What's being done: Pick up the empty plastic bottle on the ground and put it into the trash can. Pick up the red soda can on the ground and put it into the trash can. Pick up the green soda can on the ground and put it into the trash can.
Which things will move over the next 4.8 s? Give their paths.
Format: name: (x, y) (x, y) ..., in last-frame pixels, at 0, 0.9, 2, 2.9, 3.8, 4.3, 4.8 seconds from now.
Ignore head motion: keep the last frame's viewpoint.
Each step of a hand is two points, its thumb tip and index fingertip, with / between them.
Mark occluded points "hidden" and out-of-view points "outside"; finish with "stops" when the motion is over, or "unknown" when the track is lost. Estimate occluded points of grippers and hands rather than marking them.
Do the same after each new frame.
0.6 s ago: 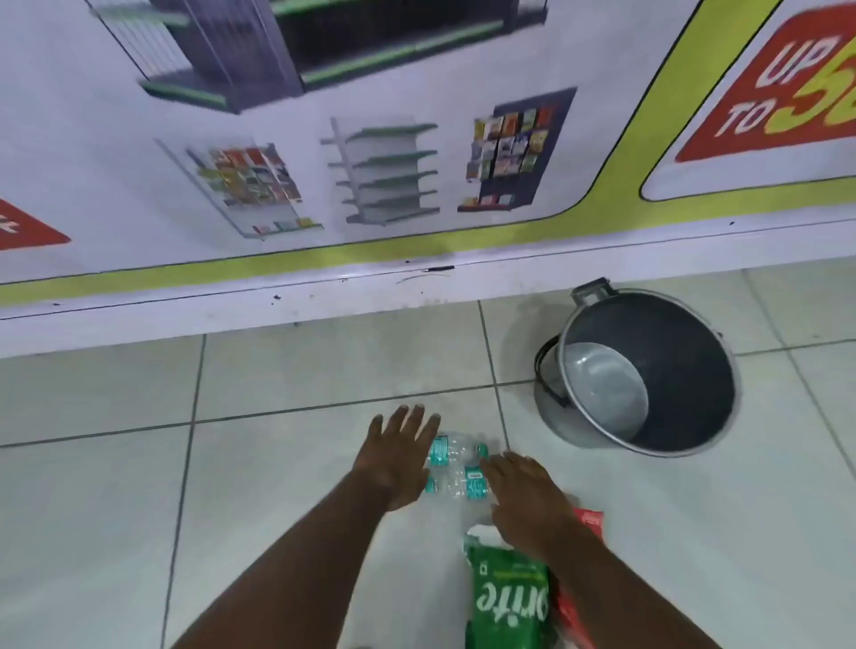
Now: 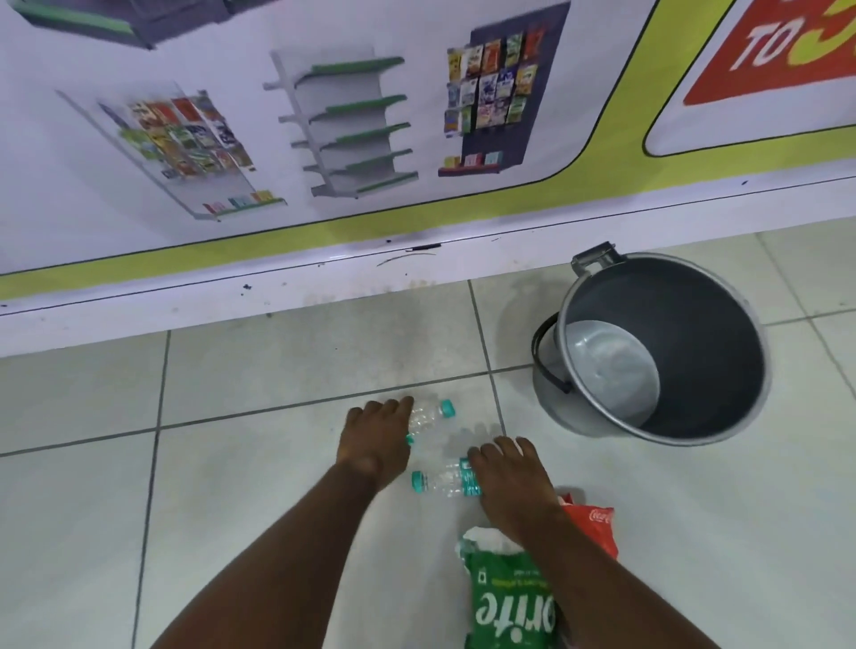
clear plastic bottle with teal cap: (415, 422) (511, 377) (675, 356) (675, 356) hidden hidden hidden
clear plastic bottle with teal cap: (463, 478) (671, 380) (671, 380) (671, 380) hidden hidden hidden
crumpled red Coca-Cola wrapper: (594, 534) (594, 534) (594, 534) (738, 536) (626, 355) stops
crumpled green Sprite wrapper: (512, 602) (512, 602) (512, 602) (512, 602) (512, 602) (500, 601) outside
left hand: (404, 441)/(407, 395) (547, 423)/(512, 328) (533, 585)/(505, 490) (545, 521)/(514, 435) (537, 457)/(512, 372) (448, 517)/(436, 447) (586, 417)/(519, 337)
right hand: (500, 511)/(483, 469) outside (678, 622)/(691, 561) (773, 566)/(780, 556) (577, 625)/(616, 567) (499, 626)/(523, 610) (822, 307)/outside

